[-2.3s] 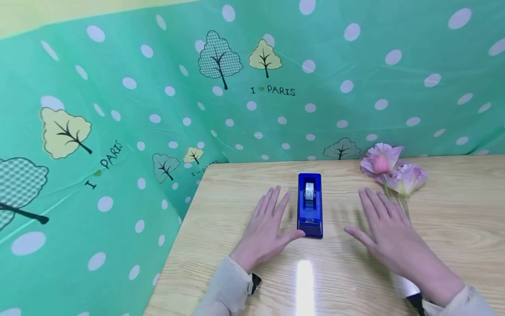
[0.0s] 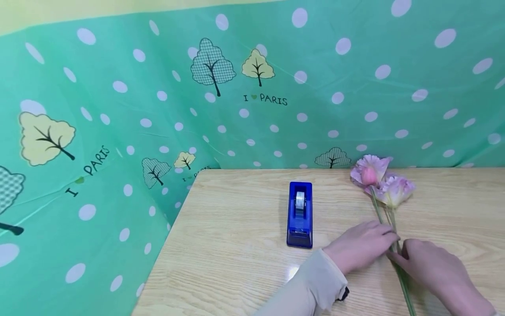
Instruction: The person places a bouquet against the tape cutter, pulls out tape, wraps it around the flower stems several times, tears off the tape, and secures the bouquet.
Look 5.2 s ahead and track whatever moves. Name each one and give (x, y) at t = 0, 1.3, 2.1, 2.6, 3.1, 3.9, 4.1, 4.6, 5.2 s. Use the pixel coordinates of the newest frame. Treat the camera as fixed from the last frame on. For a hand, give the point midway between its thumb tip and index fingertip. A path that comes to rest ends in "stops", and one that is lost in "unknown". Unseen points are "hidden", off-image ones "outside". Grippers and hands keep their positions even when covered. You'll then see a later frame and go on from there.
bouquet of pink and purple flowers: (388, 216) (383, 215) (375, 207) (371, 201) (351, 203) (304, 203) (291, 208) (276, 226) (275, 234)
left hand: (394, 243) (393, 235) (384, 230) (381, 224) (366, 222) (314, 206) (301, 209) (282, 227) (283, 236)
right hand: (396, 261) (394, 255) (388, 256) (385, 249) (373, 246) (343, 234) (333, 234) (321, 245) (319, 248)

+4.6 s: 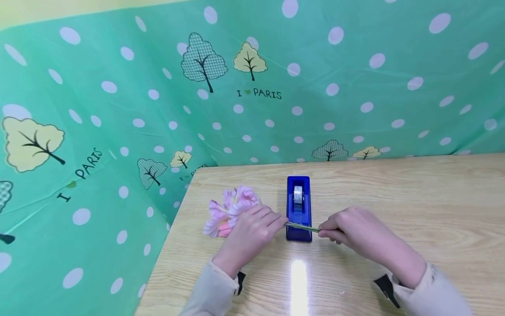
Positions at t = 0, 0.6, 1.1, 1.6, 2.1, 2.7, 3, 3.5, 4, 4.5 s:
bouquet of pink and purple flowers: (273, 222) (273, 230) stops
left hand: (280, 222) (281, 232) (282, 234) stops
right hand: (319, 239) (317, 242) (317, 240) (309, 221) (302, 218) (301, 220) (299, 218) (296, 221) (295, 216) (296, 222)

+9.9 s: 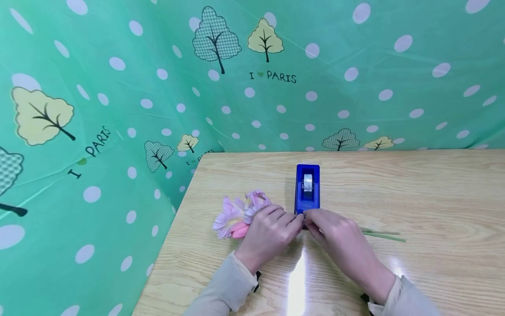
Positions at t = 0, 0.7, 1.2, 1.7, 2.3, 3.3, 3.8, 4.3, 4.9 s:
left hand: (300, 222) (299, 221) (299, 222) (298, 225) (299, 229) stops
right hand: (304, 226) (308, 226) (306, 225) (305, 228) (307, 231) (307, 234) stops

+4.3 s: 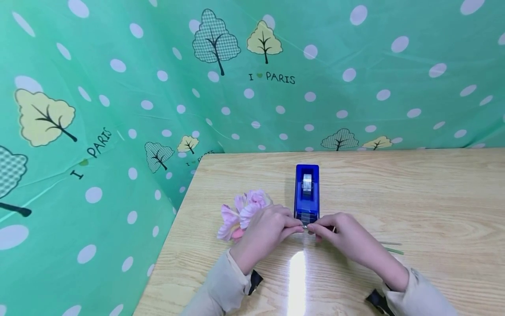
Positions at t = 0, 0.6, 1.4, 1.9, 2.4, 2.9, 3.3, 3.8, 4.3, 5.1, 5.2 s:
right hand: (309, 235) (307, 235) (309, 235) (311, 236) (306, 232) (305, 230) (306, 228) (303, 225) (304, 224) (305, 230) (305, 229)

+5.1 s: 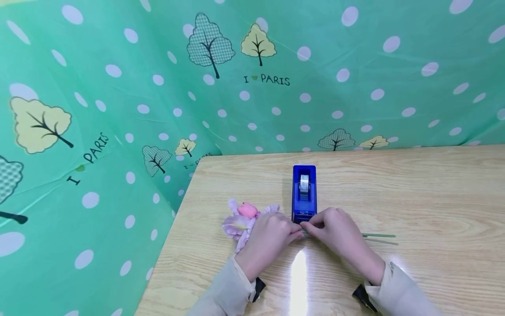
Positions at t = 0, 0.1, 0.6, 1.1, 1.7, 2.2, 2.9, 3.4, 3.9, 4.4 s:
bouquet of pink and purple flowers: (284, 228) (284, 228) (282, 228) (273, 219) (266, 214) (273, 220) stops
left hand: (299, 234) (299, 234) (299, 234) (291, 222) (283, 213) (289, 221) (289, 220) (289, 212) stops
right hand: (302, 230) (302, 229) (309, 230) (313, 208) (293, 232) (294, 219) stops

